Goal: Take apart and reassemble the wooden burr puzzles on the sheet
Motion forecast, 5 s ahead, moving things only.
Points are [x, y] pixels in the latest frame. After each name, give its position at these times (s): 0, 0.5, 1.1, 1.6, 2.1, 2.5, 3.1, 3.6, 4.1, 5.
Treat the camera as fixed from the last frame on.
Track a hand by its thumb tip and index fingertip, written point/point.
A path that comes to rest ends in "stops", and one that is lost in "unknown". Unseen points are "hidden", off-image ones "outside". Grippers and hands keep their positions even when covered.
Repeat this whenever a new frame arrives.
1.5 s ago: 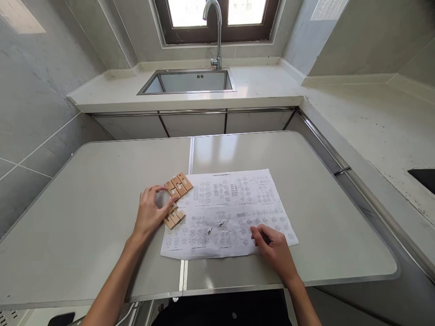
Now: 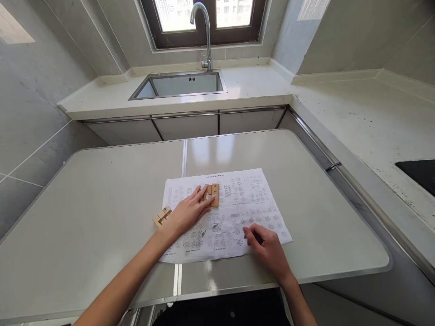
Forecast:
brown wooden slat with C-shaped notch: hidden [214, 209] [211, 209] [214, 211] [218, 223] [219, 226] [221, 232] [225, 240] [224, 241] [200, 222]
brown wooden slat with side notch: [209, 193] [222, 207] [222, 210] [222, 210] [222, 210] [222, 210] [222, 210] [222, 210] [222, 210] [223, 217]
brown wooden slat with closed slot: [215, 195] [232, 207] [231, 208] [236, 215] [234, 220] [234, 224] [227, 234] [228, 242] [228, 243] [202, 219]
left hand: [209, 208]/[216, 197] [221, 223]/[222, 195] [211, 217]/[206, 213] [207, 213]/[206, 224] [212, 222]/[205, 233] [210, 224]/[203, 236] [214, 229]/[211, 243] [219, 237]/[220, 250] [219, 238]/[224, 248] [197, 225]/[200, 231]
right hand: [244, 229]/[248, 244] [242, 229]/[242, 235] [230, 217]/[231, 195] [234, 230]/[241, 202] [238, 238]/[234, 204] [234, 246]/[233, 207] [226, 256]/[225, 213] [231, 266]/[222, 221] [229, 267]/[222, 221] [221, 229]/[227, 200]

